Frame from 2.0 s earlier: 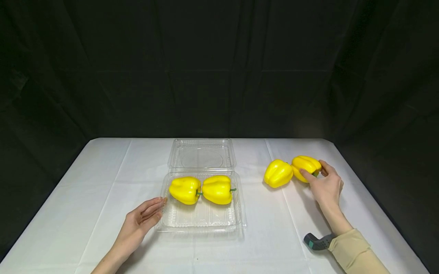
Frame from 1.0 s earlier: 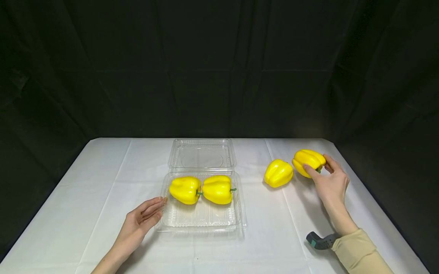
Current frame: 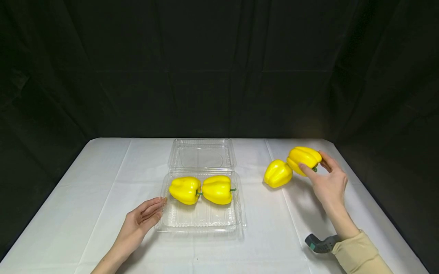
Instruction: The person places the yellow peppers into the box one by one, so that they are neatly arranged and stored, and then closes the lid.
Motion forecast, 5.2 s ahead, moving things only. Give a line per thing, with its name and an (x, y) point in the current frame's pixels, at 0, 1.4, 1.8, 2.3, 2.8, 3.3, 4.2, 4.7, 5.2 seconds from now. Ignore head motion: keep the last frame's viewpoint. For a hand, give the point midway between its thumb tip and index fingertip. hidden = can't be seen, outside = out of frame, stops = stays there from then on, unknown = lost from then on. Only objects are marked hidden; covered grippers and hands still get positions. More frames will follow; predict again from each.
yellow bell pepper: (304, 160) (281, 164) (275, 168) (268, 171) (264, 174) (258, 177) (245, 184) (235, 188) (227, 192)
right hand: (316, 156) (292, 161) (286, 164) (279, 168) (275, 170) (270, 173) (256, 179) (247, 184) (239, 187)

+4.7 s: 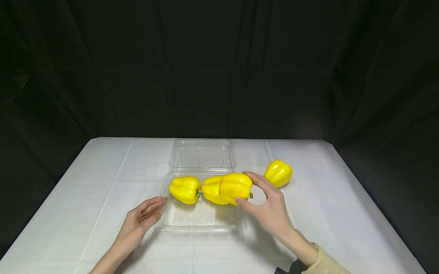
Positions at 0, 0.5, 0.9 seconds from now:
yellow bell pepper: (235, 188) (227, 192) (219, 195)
right hand: (247, 184) (239, 187) (231, 189)

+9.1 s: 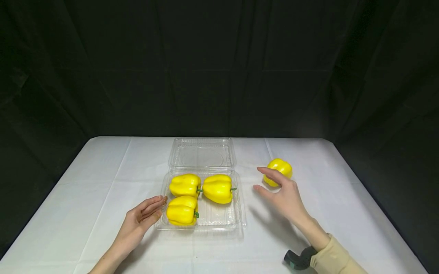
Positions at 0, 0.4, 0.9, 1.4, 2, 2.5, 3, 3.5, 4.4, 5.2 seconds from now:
right hand: (263, 175) (267, 173) (270, 171) (275, 169) (280, 167) (284, 165) stops

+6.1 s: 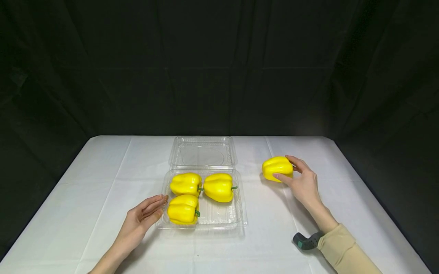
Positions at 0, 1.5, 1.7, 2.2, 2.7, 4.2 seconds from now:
yellow bell pepper: (278, 169) (267, 170) (264, 171) (258, 174) (252, 177) (242, 185)
right hand: (286, 164) (276, 165) (274, 166) (268, 170) (262, 173) (252, 180)

